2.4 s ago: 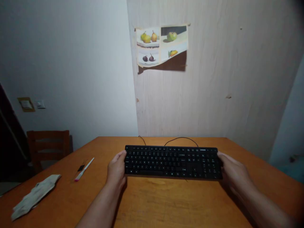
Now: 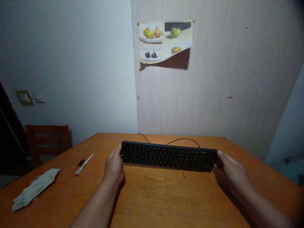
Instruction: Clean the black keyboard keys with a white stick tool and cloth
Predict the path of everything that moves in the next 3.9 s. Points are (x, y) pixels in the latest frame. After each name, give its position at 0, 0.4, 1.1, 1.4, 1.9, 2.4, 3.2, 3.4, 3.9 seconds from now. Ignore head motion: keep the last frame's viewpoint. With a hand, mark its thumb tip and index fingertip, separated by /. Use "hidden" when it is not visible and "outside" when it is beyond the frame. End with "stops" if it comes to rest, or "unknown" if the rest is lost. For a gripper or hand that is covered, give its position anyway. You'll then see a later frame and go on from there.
black wired keyboard: (169, 156) (168, 159) (168, 155) (170, 159) (171, 171) (171, 176) stops
left hand: (123, 146)/(126, 144) (125, 149)/(127, 144) (124, 145)/(127, 145) (124, 148)/(128, 150) (131, 158)/(132, 164) (148, 170)/(142, 158) (172, 194)/(163, 168) (174, 198)/(165, 171) (167, 187)/(157, 165)
right hand: (217, 153)/(211, 153) (215, 153)/(211, 152) (213, 151)/(209, 152) (215, 153)/(211, 157) (213, 167)/(213, 162) (197, 172)/(199, 159) (175, 189)/(175, 168) (174, 186)/(173, 167) (188, 172)/(190, 159)

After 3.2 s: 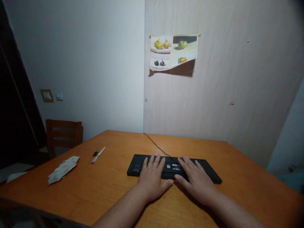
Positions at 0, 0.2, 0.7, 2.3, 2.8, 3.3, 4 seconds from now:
black wired keyboard: (173, 168) (173, 168) (173, 168) (172, 164) (172, 168) (171, 158) (172, 159)
left hand: (174, 183)/(166, 162) (175, 186)/(168, 165) (170, 176)/(161, 159) (137, 168)/(134, 159) (137, 169)/(133, 159) (137, 157)/(134, 151) (139, 152)/(134, 153)
right hand: (176, 179)/(177, 163) (176, 176)/(175, 162) (189, 167)/(191, 157) unknown

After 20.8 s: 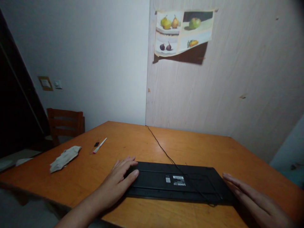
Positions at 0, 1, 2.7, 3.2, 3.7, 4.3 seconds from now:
black wired keyboard: (175, 182) (172, 183) (173, 165) (173, 157) (169, 169) (169, 174)
left hand: (138, 173)/(139, 165) (164, 221)/(162, 178) (128, 165)/(132, 157) (136, 136)/(129, 144) (138, 142)/(131, 151) (134, 147)/(132, 155)
right hand: (235, 194)/(224, 177) (198, 203)/(191, 175) unknown

